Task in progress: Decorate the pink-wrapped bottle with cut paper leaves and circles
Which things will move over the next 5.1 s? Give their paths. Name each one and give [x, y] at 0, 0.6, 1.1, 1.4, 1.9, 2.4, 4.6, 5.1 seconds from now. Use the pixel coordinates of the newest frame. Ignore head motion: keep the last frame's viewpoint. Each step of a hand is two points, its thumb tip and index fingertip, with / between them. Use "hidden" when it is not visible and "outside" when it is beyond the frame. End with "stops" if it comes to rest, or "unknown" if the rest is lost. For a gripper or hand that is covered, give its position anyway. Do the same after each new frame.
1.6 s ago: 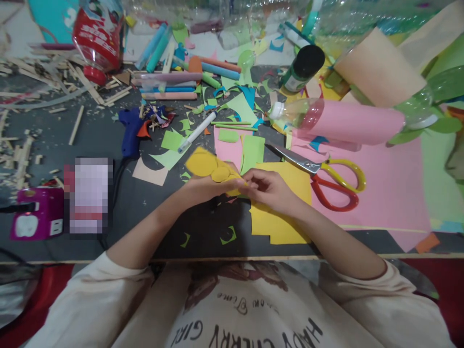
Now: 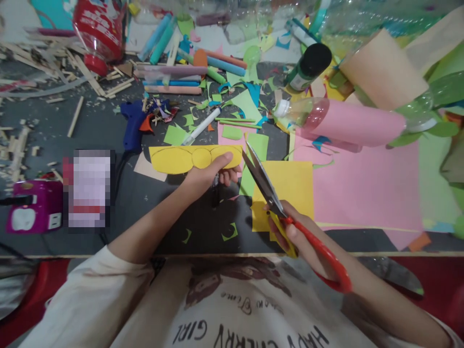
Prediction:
yellow paper cutout of two leaves and a circle: [201, 159] [203, 161] [205, 161] [206, 153] [209, 148] [212, 143] [225, 149] [224, 146]
scissors with red and yellow handles: [279, 213] [267, 200] [267, 201] [270, 204] [273, 208] [275, 210] [273, 204] hidden
left hand: [235, 154]/[238, 174] [239, 157]/[241, 177] [240, 157]/[243, 177] [240, 157]/[240, 174] stops
right hand: [283, 225]/[270, 229] [274, 213]/[255, 218] [277, 212]/[250, 212] [276, 217]/[253, 216] [278, 220]/[256, 215] [278, 223]/[256, 217] [290, 224]/[265, 229] unknown

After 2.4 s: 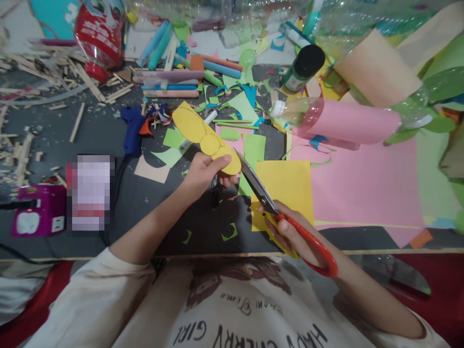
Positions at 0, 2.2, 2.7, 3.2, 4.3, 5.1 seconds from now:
yellow paper cutout of two leaves and a circle: [210, 145] [222, 151] [221, 148] [224, 148] [226, 150] [227, 154]
scissors with red and yellow handles: [271, 209] [268, 203] hidden hidden [265, 201] [258, 192]
left hand: [237, 158]/[233, 176] [239, 162]/[233, 179] [239, 161]/[233, 175] [235, 158]/[229, 173] [227, 155]/[218, 169] [240, 161]/[229, 176]
right hand: [276, 222]/[255, 216] [287, 223]/[263, 228] unknown

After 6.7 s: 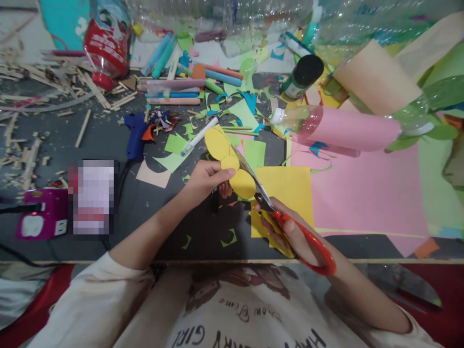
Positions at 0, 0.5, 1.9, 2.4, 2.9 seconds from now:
yellow paper cutout of two leaves and a circle: [230, 163] [230, 163] [227, 169] [231, 174] [230, 174]
left hand: [246, 173]/[231, 187] [234, 167]/[229, 178] [228, 161]/[224, 172] [235, 166]/[224, 177] [233, 166]/[223, 178]

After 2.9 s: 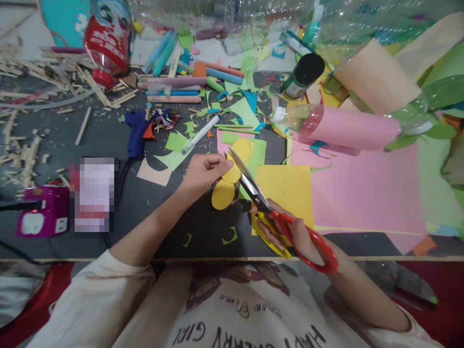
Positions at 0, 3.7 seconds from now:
yellow paper cutout of two leaves and a circle: [231, 172] [240, 187]
left hand: [234, 164]/[224, 176] [242, 175]/[233, 188]
right hand: [304, 220]/[251, 217] [290, 227]/[258, 222]

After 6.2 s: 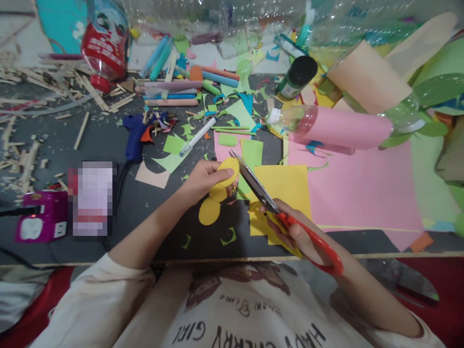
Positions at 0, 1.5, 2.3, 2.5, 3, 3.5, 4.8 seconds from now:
yellow paper cutout of two leaves and a circle: [219, 191] [223, 179] [250, 166] [249, 158] [247, 158] stops
scissors with red and yellow handles: [271, 207] [331, 173] stops
blue hot glue gun: [136, 127] [136, 127] [136, 127] [137, 126] [139, 126] [166, 115] [198, 146]
left hand: [236, 175]/[231, 187] [234, 157]/[221, 162] [190, 129]/[194, 130] [160, 122]/[165, 121] [158, 146]/[136, 136] [185, 147]/[162, 127] [197, 163]/[183, 150]
right hand: [293, 228]/[259, 218] [244, 199]/[232, 180] [242, 175]/[244, 159] [246, 168]/[246, 147] [243, 172]/[241, 135] [239, 176]/[238, 136] [238, 176]/[241, 134]

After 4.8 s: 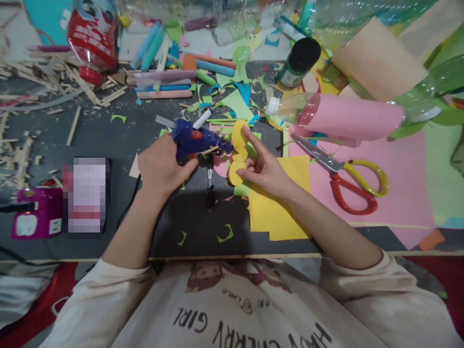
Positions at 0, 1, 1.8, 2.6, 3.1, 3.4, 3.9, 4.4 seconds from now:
blue hot glue gun: [193, 140] [189, 141] [189, 139] [192, 145] [194, 144] [190, 140] [168, 128] [124, 115]
left hand: [192, 158]/[178, 145] [186, 160]/[176, 148] [186, 159]/[176, 145] [187, 159]/[179, 151] [189, 162]/[181, 153] [187, 157]/[179, 149] [175, 147]/[161, 133] [148, 135]/[116, 126]
right hand: [234, 171]/[236, 127] [234, 169]/[241, 122] [231, 173]/[235, 127] [232, 171]/[235, 125] [230, 172]/[233, 126] [231, 172]/[235, 126] [238, 165]/[247, 118] [239, 166]/[249, 116]

